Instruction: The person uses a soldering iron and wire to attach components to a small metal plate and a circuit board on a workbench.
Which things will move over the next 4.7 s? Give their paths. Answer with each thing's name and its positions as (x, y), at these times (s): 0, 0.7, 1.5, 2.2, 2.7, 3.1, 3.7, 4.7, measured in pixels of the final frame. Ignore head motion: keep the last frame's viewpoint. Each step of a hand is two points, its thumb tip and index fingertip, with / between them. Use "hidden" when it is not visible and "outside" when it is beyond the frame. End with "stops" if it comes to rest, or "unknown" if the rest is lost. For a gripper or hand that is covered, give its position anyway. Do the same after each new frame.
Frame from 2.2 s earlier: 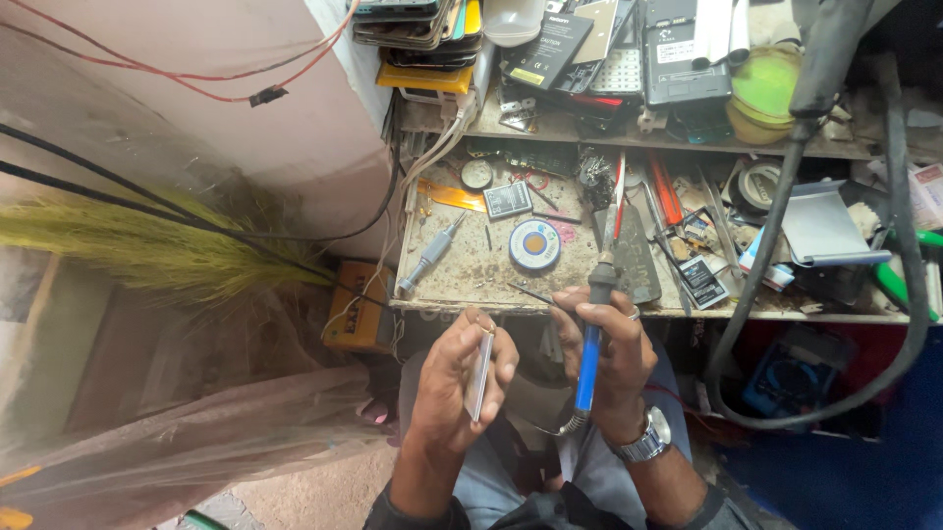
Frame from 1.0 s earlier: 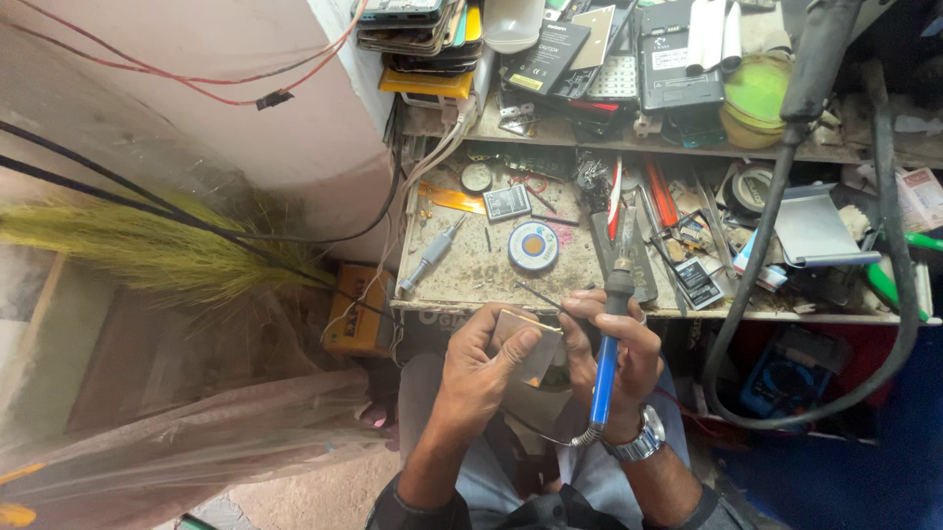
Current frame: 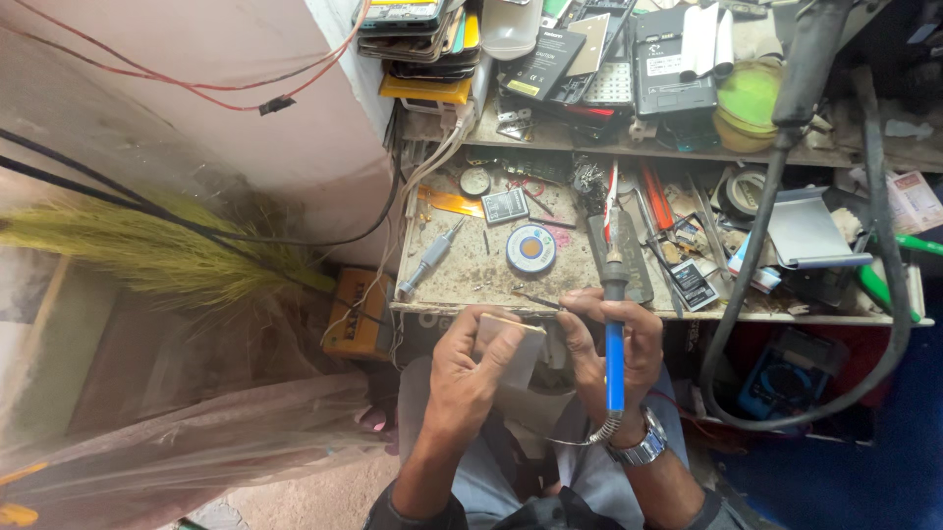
blue-handled soldering iron: (614, 331) (632, 325) (636, 333) (582, 321) (590, 336) (581, 325) (629, 327) (604, 320)
small flat silver metal plate: (510, 349) (524, 336) (522, 360) (482, 338) (493, 332) (485, 318) (506, 284) (520, 300)
short thin black wire: (545, 302) (548, 300) (556, 297) (532, 279) (538, 310) hidden hidden hidden
left hand: (517, 333)/(514, 322) (550, 344)/(551, 324) (547, 347)/(541, 326) (512, 335)/(484, 312) (523, 314)/(477, 265) (526, 316)/(470, 263) (533, 293)/(512, 233) (535, 307)/(530, 233)
right hand: (564, 319)/(608, 303) (573, 314)/(625, 298) (580, 321)/(632, 307) (557, 305)/(574, 301) (545, 322)/(581, 310) (542, 325)/(571, 302) (594, 316)/(624, 306) (565, 312)/(579, 304)

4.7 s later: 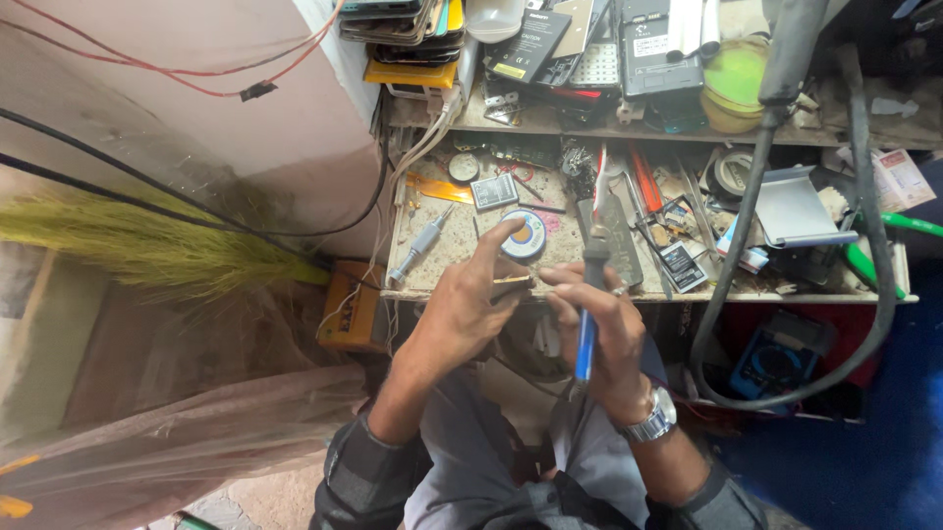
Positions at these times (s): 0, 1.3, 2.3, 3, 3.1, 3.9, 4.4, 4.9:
blue-handled soldering iron: (591, 302) (576, 274) (645, 279) (691, 286) (697, 287) (618, 258) (623, 261) (615, 262)
small flat silver metal plate: (508, 286) (494, 288) (496, 280) (482, 282) (481, 281) (482, 284) (481, 285) (496, 288)
dark grey rectangular block: (613, 243) (613, 243) (613, 243) (615, 258) (613, 264) (554, 272) stops
left hand: (523, 292)/(518, 218) (520, 291)/(481, 232) (521, 289)/(495, 206) (508, 289)/(484, 212) (507, 290)/(483, 213) (507, 292)/(482, 216) (505, 296)/(477, 210) (514, 301)/(499, 206)
right hand: (553, 296)/(566, 287) (535, 288)/(553, 252) (584, 289)/(629, 264) (615, 295)/(666, 271) (621, 305)/(673, 278) (584, 303)/(600, 260) (580, 306)/(600, 264) (581, 306)/(593, 263)

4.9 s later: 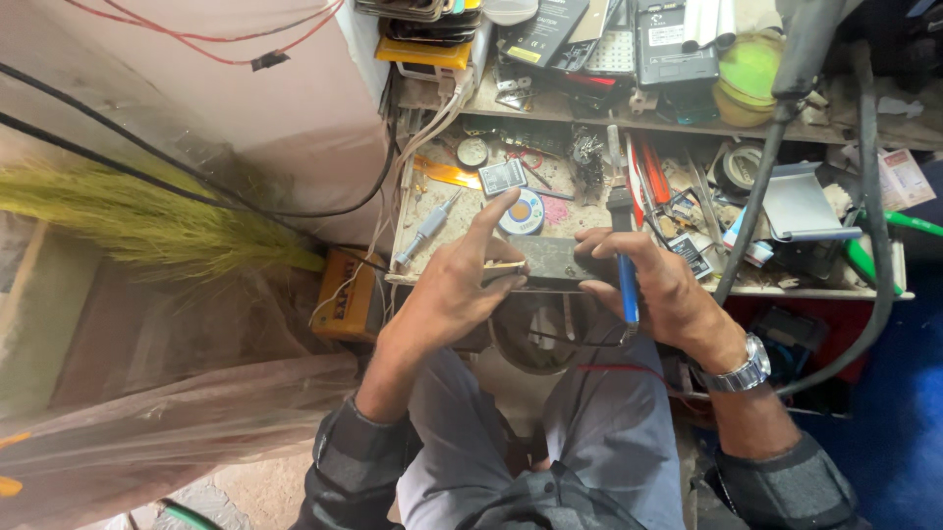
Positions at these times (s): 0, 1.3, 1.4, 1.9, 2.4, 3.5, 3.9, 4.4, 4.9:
blue-handled soldering iron: (623, 247) (663, 331) (638, 359) (601, 371) (666, 362) (639, 355) (631, 355) stops
small flat silver metal plate: (502, 271) (487, 375) (493, 378) (518, 419) (495, 391) (504, 336) stops
left hand: (520, 285)/(509, 187) (503, 369)/(468, 310) (509, 371)/(479, 322) (537, 419)/(501, 393) (515, 375)/(487, 370) (515, 330)/(502, 320) stops
right hand: (587, 292)/(602, 247) (596, 351)/(638, 332) (578, 371)/(614, 357) (546, 387)/(582, 366) (626, 377)/(640, 345) (615, 356)/(617, 331) (605, 359)/(608, 336) stops

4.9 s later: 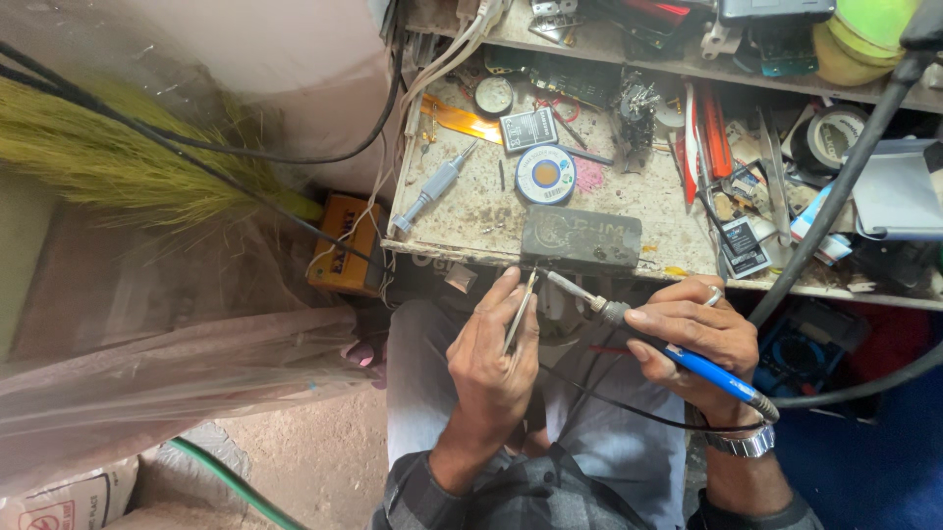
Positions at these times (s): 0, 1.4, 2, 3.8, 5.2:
blue-handled soldering iron: (657, 340) (659, 342) (658, 341) (663, 342) (679, 340)
small flat silver metal plate: (519, 314) (518, 313) (518, 312) (518, 314) (500, 307)
right hand: (625, 341)/(632, 316) (627, 340)/(635, 315) (627, 339)/(632, 314) (631, 342)/(638, 317) (652, 346)/(655, 318)

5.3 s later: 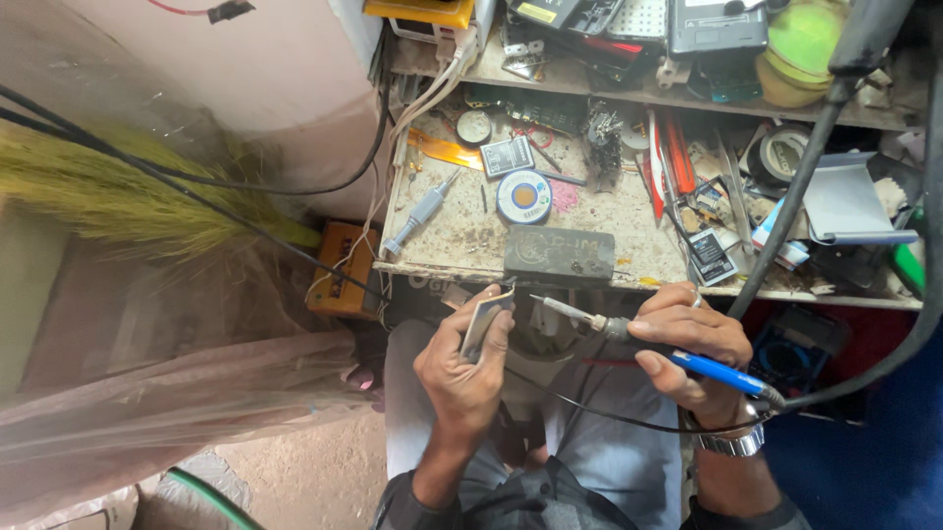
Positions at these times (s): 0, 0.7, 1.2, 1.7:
blue-handled soldering iron: (660, 349) (580, 317) (589, 317) (599, 316)
small flat silver metal plate: (485, 324) (484, 362) (488, 370) (501, 372)
short thin black wire: hidden (515, 316) (528, 317) (537, 321)
left hand: (505, 318)/(496, 311) (506, 367)/(503, 348) (515, 374)/(509, 351) (505, 367)/(515, 353)
right hand: (641, 357)/(640, 327) (552, 341)/(559, 303) (559, 344)/(573, 307) (564, 346)/(581, 298)

